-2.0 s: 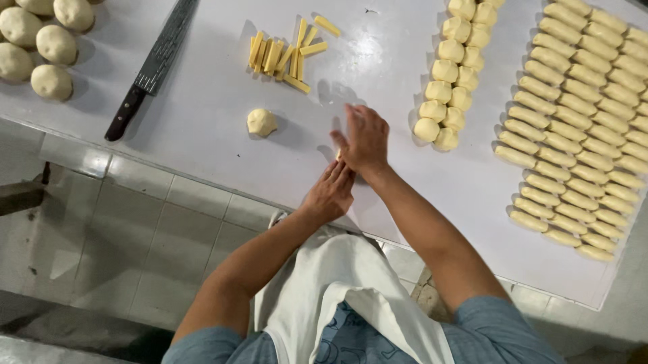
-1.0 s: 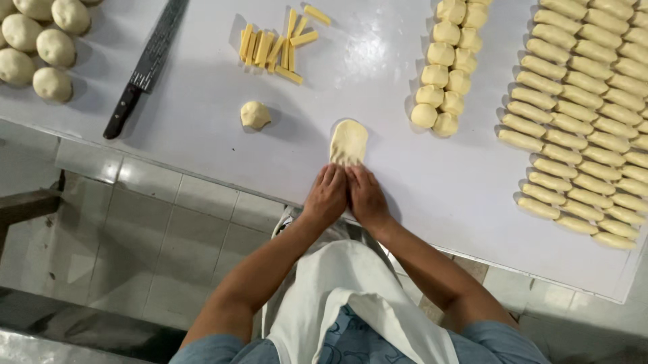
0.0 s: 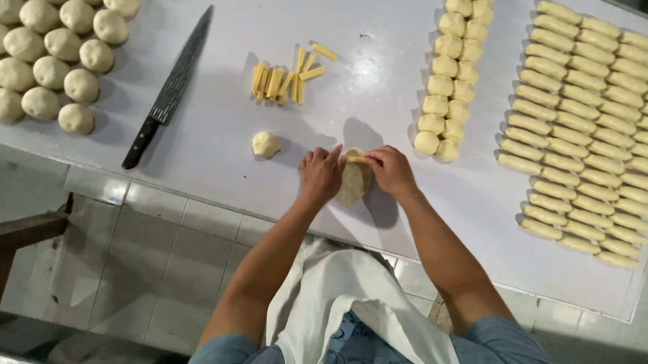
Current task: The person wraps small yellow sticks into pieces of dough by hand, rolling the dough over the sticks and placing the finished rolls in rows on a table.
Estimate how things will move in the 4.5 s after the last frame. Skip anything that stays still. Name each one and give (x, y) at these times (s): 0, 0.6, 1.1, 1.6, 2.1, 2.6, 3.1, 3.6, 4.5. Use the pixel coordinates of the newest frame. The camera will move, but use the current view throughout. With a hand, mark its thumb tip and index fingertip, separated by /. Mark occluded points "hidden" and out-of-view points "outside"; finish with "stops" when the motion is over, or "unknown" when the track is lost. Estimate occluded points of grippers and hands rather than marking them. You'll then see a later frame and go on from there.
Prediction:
pale dough piece: (352, 179) (350, 177) (350, 170) (351, 190) (369, 194) (372, 145) (380, 160) (374, 188) (528, 168)
left hand: (342, 160)/(342, 150) (345, 172)/(337, 151) (339, 178)/(335, 157) (339, 192)/(339, 172) (347, 209)/(339, 170) (309, 229)/(295, 203) (318, 204)/(323, 188) (357, 196)/(362, 178) (484, 172)/(487, 160)
right hand: (369, 158)/(369, 154) (356, 172)/(366, 158) (357, 177)/(363, 165) (356, 191)/(359, 176) (380, 203)/(382, 184) (348, 115)/(380, 90) (345, 142)/(376, 118) (379, 196)/(382, 179) (509, 179)/(518, 170)

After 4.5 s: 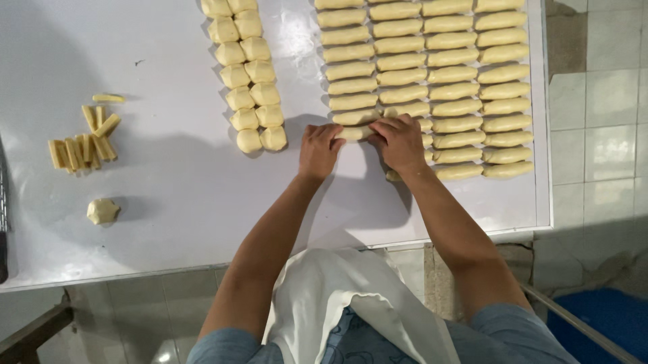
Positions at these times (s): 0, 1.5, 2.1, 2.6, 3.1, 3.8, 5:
pale dough piece: (353, 132) (337, 137) stops
pale dough piece: (248, 141) (203, 211) (202, 190) (205, 199) (213, 179) (209, 200) (219, 194)
small yellow stick: (107, 125) (107, 125) (107, 125) (107, 125) (107, 125) (126, 135) hidden
left hand: (343, 142)/(341, 129) (176, 242)/(174, 234) (231, 218)/(227, 190) (221, 218)/(222, 208) (226, 225)/(225, 205) (174, 244)/(176, 236) (214, 182)/(211, 171)
right hand: (368, 139)/(371, 127) (217, 206)/(225, 195) (186, 166)/(186, 133) (186, 156)/(178, 135) (235, 224)/(233, 208) (155, 126)/(155, 120) (231, 179)/(236, 167)

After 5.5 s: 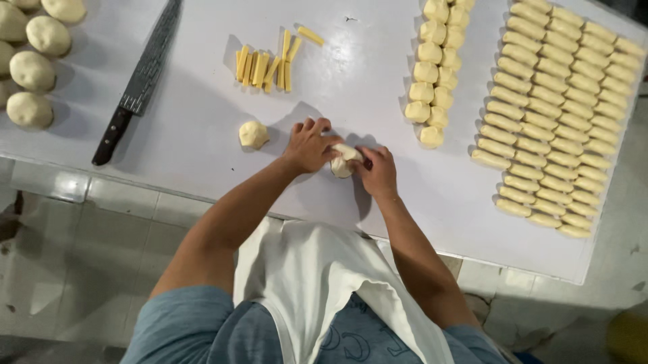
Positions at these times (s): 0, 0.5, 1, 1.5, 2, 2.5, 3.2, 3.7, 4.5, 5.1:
pale dough piece: (344, 159) (342, 158) (344, 156) (355, 129) (345, 139) (350, 164) (489, 172) (509, 168) stops
pale dough piece: (431, 136) (431, 136) (431, 136) (431, 136) (431, 136) (431, 136) (431, 136) (431, 136) (346, 140) (346, 144)
left hand: (339, 156)/(341, 143) (331, 167)/(335, 147) (318, 170)/(316, 135) (286, 195)/(267, 161) (286, 185)/(288, 164) (334, 167)/(337, 146) (448, 168)/(450, 160) (418, 187)/(417, 182) (341, 172)/(342, 153) (358, 194)/(357, 159)
right hand: (353, 163)/(360, 149) (344, 172)/(355, 155) (348, 178)/(365, 150) (334, 108)/(364, 81) (309, 128)/(330, 96) (358, 170)/(361, 151) (471, 179)/(475, 168) (426, 148)/(428, 131) (346, 118)/(366, 114) (324, 107)/(341, 77)

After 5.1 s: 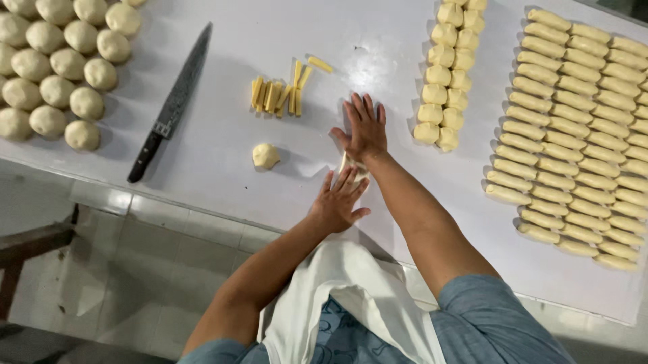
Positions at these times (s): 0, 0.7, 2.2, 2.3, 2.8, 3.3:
pale dough piece: (353, 166) (355, 149) (359, 181) (357, 173) (362, 177) (363, 172)
small yellow stick: (292, 100) (292, 100) (363, 161) (361, 154) hidden hidden
left hand: (368, 213)/(366, 179) (345, 203)/(349, 184) (357, 163)/(350, 156) (357, 164)/(344, 153) (359, 178)/(357, 162) (362, 179)/(361, 161)
right hand: (334, 133)/(349, 105) (355, 196)/(356, 182) (369, 161)/(373, 157) (374, 161)/(382, 155) (365, 180)/(372, 161) (373, 180)/(376, 163)

